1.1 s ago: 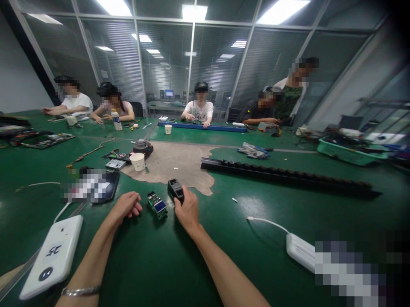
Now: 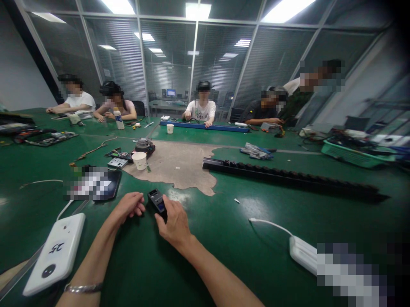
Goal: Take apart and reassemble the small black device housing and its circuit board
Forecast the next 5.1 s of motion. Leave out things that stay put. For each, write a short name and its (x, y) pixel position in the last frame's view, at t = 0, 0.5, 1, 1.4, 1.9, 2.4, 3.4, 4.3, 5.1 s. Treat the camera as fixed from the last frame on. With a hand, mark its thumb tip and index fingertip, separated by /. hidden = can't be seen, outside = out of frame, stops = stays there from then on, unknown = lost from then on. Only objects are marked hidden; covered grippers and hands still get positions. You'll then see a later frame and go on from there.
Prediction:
small black device housing: (158, 205) (167, 187) (175, 191) (175, 192) (160, 197) (158, 205) (177, 189) (172, 187) (158, 204)
right hand: (160, 215)/(164, 195) (169, 200)/(177, 183) (179, 200)/(183, 186) (178, 200)/(184, 185) (163, 207)/(169, 189) (158, 216)/(166, 195) (179, 198)/(184, 184) (173, 197)/(180, 182) (158, 217)/(165, 197)

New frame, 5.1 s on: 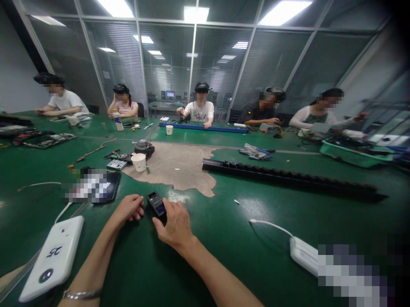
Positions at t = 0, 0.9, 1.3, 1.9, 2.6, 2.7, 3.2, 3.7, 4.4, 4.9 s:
small black device housing: (157, 206) (173, 191) (174, 194) (174, 192) (157, 204) (158, 205) (158, 206) (171, 192) (174, 196) (173, 196)
right hand: (157, 219)/(164, 199) (174, 201)/(181, 186) (177, 203)/(182, 188) (176, 201)/(181, 188) (159, 216)/(164, 196) (159, 217)/(165, 198) (158, 218)/(165, 199) (172, 201)/(180, 187) (175, 205)/(183, 188) (177, 205)/(181, 190)

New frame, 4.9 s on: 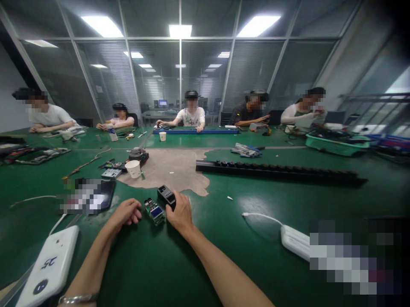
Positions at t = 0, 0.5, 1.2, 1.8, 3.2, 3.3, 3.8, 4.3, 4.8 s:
small black device housing: (167, 197) (155, 199) (150, 209) (158, 193) (154, 200) (151, 202) (150, 209) (150, 209) (159, 194)
right hand: (171, 205)/(174, 191) (158, 207)/(163, 192) (151, 220)/(154, 201) (161, 203)/(165, 188) (157, 208)/(161, 192) (154, 212)/(157, 195) (154, 219)/(155, 200) (152, 220)/(156, 200) (161, 203)/(167, 188)

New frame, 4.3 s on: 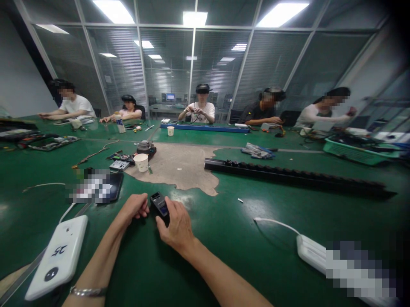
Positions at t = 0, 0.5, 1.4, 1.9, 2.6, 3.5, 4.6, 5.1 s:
small black device housing: (160, 206) (170, 192) (176, 194) (166, 195) (159, 207) (164, 198) (176, 193) (162, 200)
left hand: (148, 200)/(145, 208) (147, 200)/(147, 205) (148, 192)/(148, 203) (149, 194)/(148, 202) (149, 194)/(148, 202) (147, 190)/(147, 206) (144, 196)/(146, 199) (147, 191)/(146, 203)
right hand: (161, 218)/(166, 198) (172, 201)/(178, 186) (178, 202)/(183, 187) (170, 204)/(172, 187) (163, 216)/(163, 198) (166, 206)/(171, 192) (178, 200)/(183, 187) (166, 209)/(170, 193)

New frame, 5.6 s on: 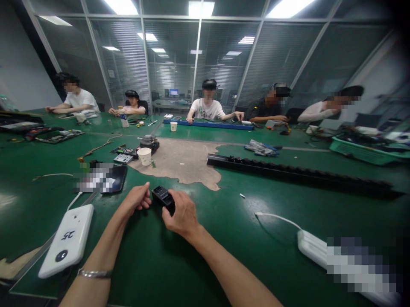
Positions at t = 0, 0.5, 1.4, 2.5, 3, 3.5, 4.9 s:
small black device housing: (163, 199) (163, 199) (178, 189) (165, 194) (163, 195) (162, 197) (178, 180)
right hand: (167, 208)/(169, 192) (166, 209)/(169, 198) (180, 194)/(185, 183) (168, 202)/(171, 187) (168, 204)/(170, 187) (167, 206)/(166, 188) (181, 189)/(185, 178)

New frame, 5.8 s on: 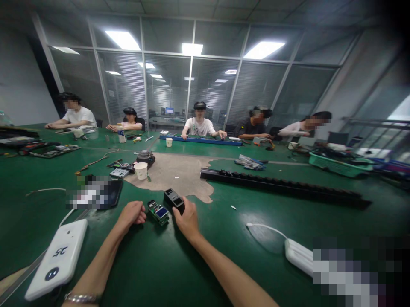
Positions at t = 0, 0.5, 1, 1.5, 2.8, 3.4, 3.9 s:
small black device housing: (174, 200) (164, 200) (157, 204) (157, 208) (174, 201) (160, 202) (156, 208)
right hand: (178, 208)/(183, 197) (168, 209)/(173, 198) (161, 213)/(165, 197) (161, 217)/(164, 202) (177, 209)/(182, 194) (166, 213)/(170, 196) (161, 217)/(162, 202)

